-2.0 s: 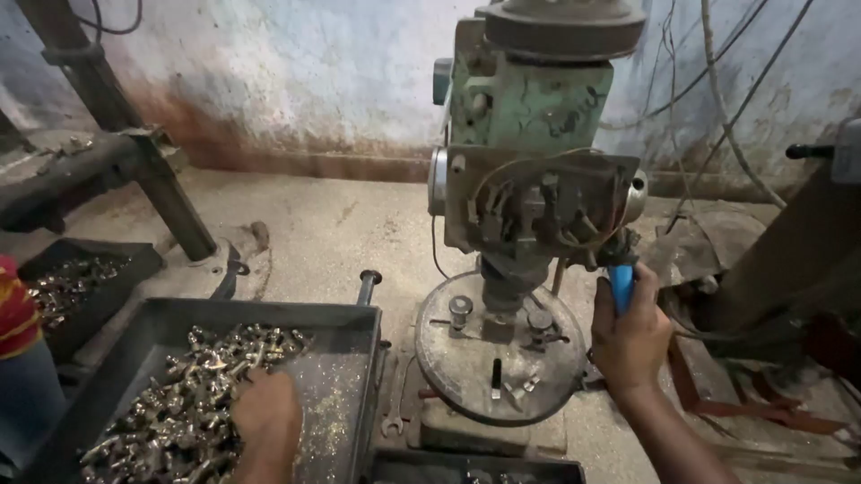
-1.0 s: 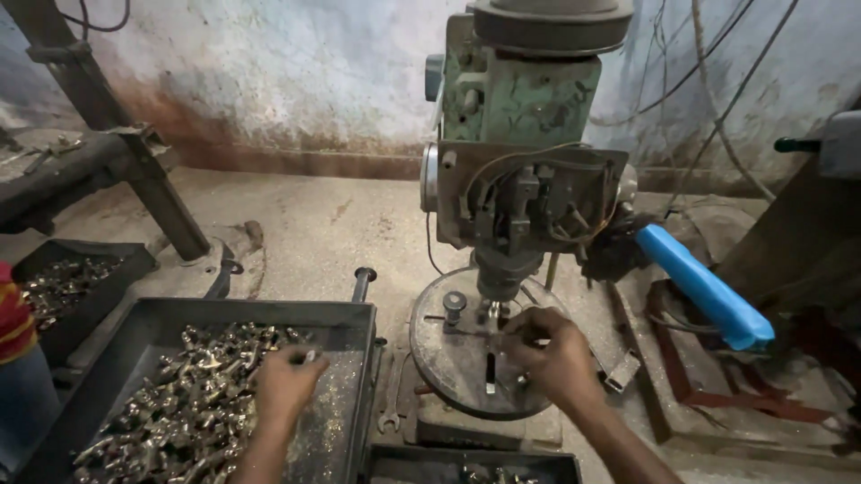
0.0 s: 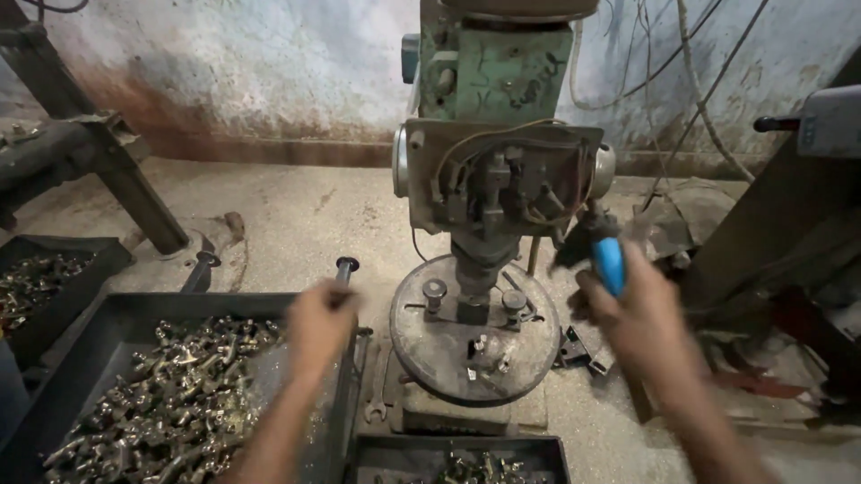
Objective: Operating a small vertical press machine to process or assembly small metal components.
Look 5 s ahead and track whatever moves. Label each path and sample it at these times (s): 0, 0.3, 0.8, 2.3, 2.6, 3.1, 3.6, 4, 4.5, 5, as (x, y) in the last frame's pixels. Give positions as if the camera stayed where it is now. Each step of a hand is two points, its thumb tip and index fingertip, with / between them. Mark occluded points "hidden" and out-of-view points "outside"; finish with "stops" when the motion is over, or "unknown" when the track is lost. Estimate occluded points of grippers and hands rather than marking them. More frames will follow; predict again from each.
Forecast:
press lever with blue handle: (609, 266) (595, 271) (624, 302) (635, 256) (594, 273) (617, 304) (684, 274) (684, 274) (684, 274) (607, 269)
small brass fitting: hidden hidden hidden (473, 303) (473, 303) (473, 303) (478, 305) (495, 360) hidden hidden
small brass fitting: hidden hidden hidden hidden hidden hidden (273, 359) (360, 308) (470, 300) (481, 300)
left hand: (358, 299)/(352, 293) (261, 384)/(256, 381) (275, 389)/(269, 383) (374, 306)/(367, 298) (277, 405)/(273, 396) (263, 378)/(262, 384) (291, 356)/(282, 364) (363, 316)/(365, 300) (472, 307)/(449, 306) (280, 342)/(268, 328)
right hand: (583, 282)/(595, 264) (574, 272)/(598, 257) (630, 270)/(569, 285) (599, 264)/(631, 206) (571, 269)/(595, 264) (642, 260)/(581, 281) (490, 326)/(498, 310) (512, 362)/(516, 347) (670, 268)/(655, 268) (587, 269)/(612, 259)

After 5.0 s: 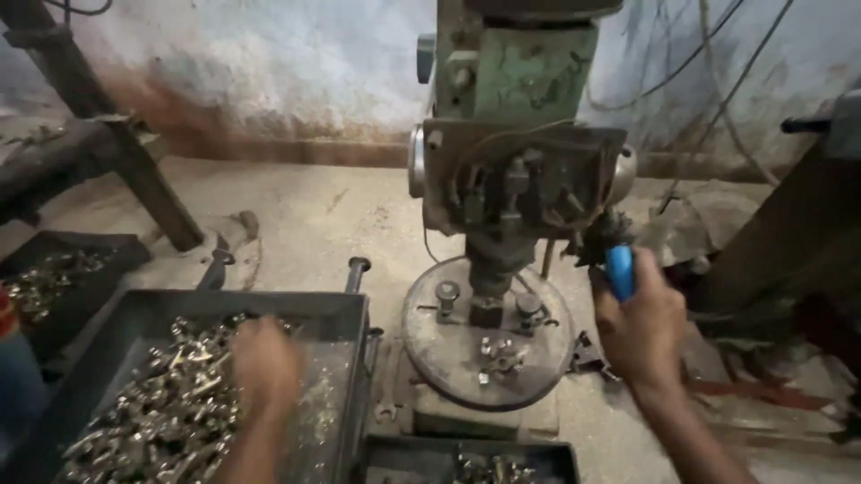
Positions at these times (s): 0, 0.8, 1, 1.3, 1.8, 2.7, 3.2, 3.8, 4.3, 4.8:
press lever with blue handle: (619, 272) (701, 276) (701, 276) (701, 276) (701, 276) (609, 271) (725, 265) (725, 265) (661, 271) (609, 271)
small brass fitting: (487, 302) (487, 302) (491, 312) (484, 351) hidden hidden hidden hidden hidden hidden
small brass fitting: hidden hidden (302, 315) (406, 309) (473, 304) (485, 306) (485, 306) hidden hidden hidden
small brass fitting: hidden hidden hidden hidden hidden hidden (316, 319) (479, 319) (479, 309) (482, 305)
left hand: (284, 343)/(272, 329) (279, 359)/(271, 359) (309, 325)/(300, 312) (396, 319)/(397, 301) (475, 309)/(454, 309) (309, 362)/(291, 320) (315, 315)/(316, 311) (464, 345)/(467, 328) (479, 310)/(457, 313) (276, 346)/(256, 333)
right hand: (597, 271)/(624, 260) (530, 334)/(523, 308) (497, 326)/(503, 317) (488, 364)/(495, 351) (710, 255)/(703, 255) (571, 281)/(568, 289) (513, 333)/(508, 310) (602, 300)/(598, 297) (621, 280)/(652, 228) (574, 276)/(577, 277)

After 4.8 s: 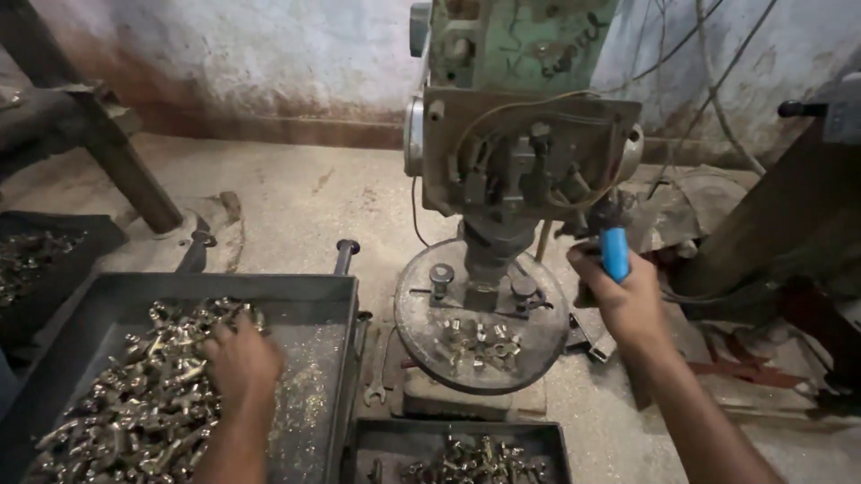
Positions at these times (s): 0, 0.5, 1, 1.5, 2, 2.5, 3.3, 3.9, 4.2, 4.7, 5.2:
press lever with blue handle: (615, 254) (659, 288) (718, 262) (718, 262) (718, 262) (718, 262) (619, 259) (716, 260) stops
small brass fitting: hidden hidden (343, 273) (359, 267) (464, 301) (485, 285) (493, 288) (493, 288) (493, 288) (490, 293) hidden
small brass fitting: hidden hidden hidden hidden hidden hidden hidden hidden (333, 302) (445, 304) (486, 297)
left hand: (269, 328)/(248, 314) (280, 349)/(277, 351) (327, 272)/(327, 268) (361, 276)/(355, 251) (445, 321)/(454, 291) (478, 294)/(457, 299) (290, 363)/(278, 358) (303, 341)/(296, 342) (321, 295)/(327, 294) (434, 318)/(431, 300) (474, 318)/(467, 310)
right hand: (576, 259)/(579, 261) (643, 268)/(593, 275) (491, 326)/(502, 316) (560, 308)/(560, 297) (605, 287)/(602, 285) (713, 223)/(707, 223) (598, 253)/(630, 233) (593, 282)/(562, 283) (499, 330)/(505, 296) (501, 311)/(510, 301) (579, 299)/(576, 291)

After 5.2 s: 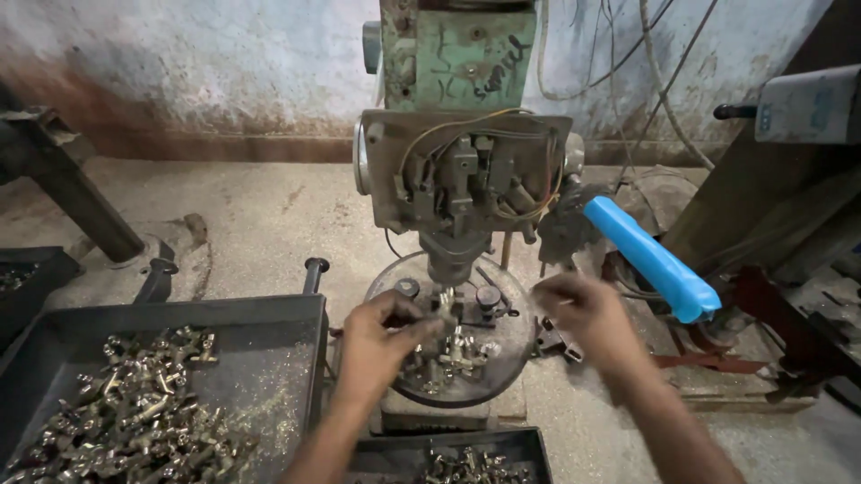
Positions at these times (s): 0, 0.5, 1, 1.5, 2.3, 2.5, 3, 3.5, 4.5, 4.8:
press lever with blue handle: (651, 258) (591, 253) (571, 256) (640, 260) (640, 260) (640, 260) (584, 261) (563, 259) (656, 253) (656, 253)
small brass fitting: hidden hidden hidden (271, 332) (438, 309) (441, 300) (446, 297) (446, 297) (457, 342) hidden
small brass fitting: hidden hidden hidden hidden hidden hidden hidden hidden (378, 298) (444, 298)
left hand: (434, 326)/(427, 318) (383, 299)/(375, 297) (249, 418)/(244, 409) (287, 343)/(281, 330) (427, 330)/(422, 313) (439, 309)/(427, 301) (290, 307)/(278, 298) (220, 393)/(216, 388) (371, 322)/(372, 300) (434, 316)/(430, 303)
right hand: (535, 300)/(533, 292) (557, 281)/(602, 223) (538, 257)/(543, 261) (513, 304)/(499, 300) (507, 321)/(501, 303) (593, 262)/(592, 256) (553, 279)/(566, 268) (532, 269)/(533, 272) (475, 357)/(480, 344) (620, 253)/(622, 244)

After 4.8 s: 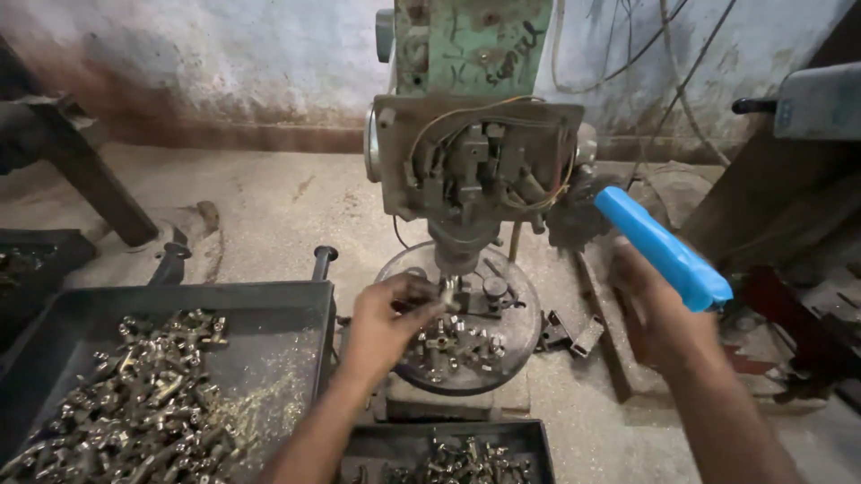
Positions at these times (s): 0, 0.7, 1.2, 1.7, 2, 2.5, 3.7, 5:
press lever with blue handle: (662, 247) (579, 254) (595, 289) (659, 253) (659, 253) (659, 253) (574, 252) (658, 253)
small brass fitting: (449, 290) (452, 290) (452, 290) (461, 296) (451, 329) hidden hidden hidden
small brass fitting: hidden hidden hidden hidden hidden (403, 308) (455, 292) (460, 306)
left hand: (439, 308)/(435, 296) (252, 407)/(243, 386) (258, 407)/(256, 403) (272, 434)/(265, 427) (284, 398)/(270, 398) (392, 322)/(395, 299) (234, 412)/(229, 408) (252, 394)/(252, 381)
right hand: (628, 249)/(630, 240) (547, 258)/(560, 254) (597, 251)/(549, 265) (461, 313)/(470, 306) (468, 347)/(473, 337) (553, 292)/(549, 290) (542, 256)/(545, 257) (470, 327)/(479, 322)

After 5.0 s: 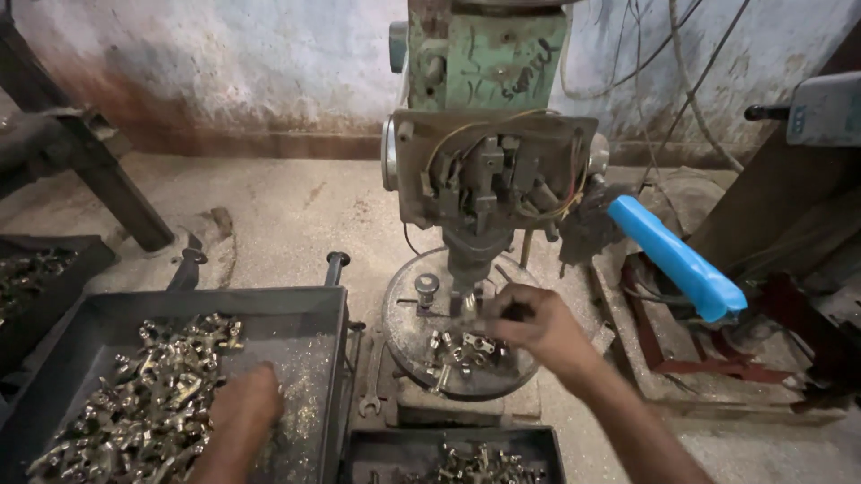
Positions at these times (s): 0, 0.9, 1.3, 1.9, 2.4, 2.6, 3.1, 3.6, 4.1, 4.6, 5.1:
press lever with blue handle: (675, 257) (675, 257) (675, 257) (675, 257) (587, 253) (580, 249) (659, 257) stops
small brass fitting: hidden hidden (315, 318) (456, 291) (458, 290) (458, 290) (458, 290) (471, 291) (485, 343) hidden hidden
small pile of brass fittings: (464, 354) (464, 354) (464, 354) (464, 354) (464, 354) (464, 354) (464, 354) (464, 354) (464, 354) (445, 349) (468, 466)
left hand: (264, 395)/(264, 382) (261, 401)/(261, 380) (324, 331)/(319, 309) (454, 298)/(431, 298) (258, 378)/(249, 383) (279, 409)/(269, 402) (277, 447)/(274, 412) (264, 458)/(264, 438) (255, 432)/(248, 423) (260, 435)/(258, 425) (287, 381)/(273, 372)
right hand: (481, 330)/(490, 325) (524, 380)/(526, 369) (590, 304)/(588, 298) (760, 168)/(732, 158) (558, 252)/(575, 244) (549, 255)/(554, 265) (540, 295)/(524, 293) (479, 301)/(488, 301) (502, 346)/(505, 334) (418, 382)/(421, 326) (538, 339)/(534, 330)

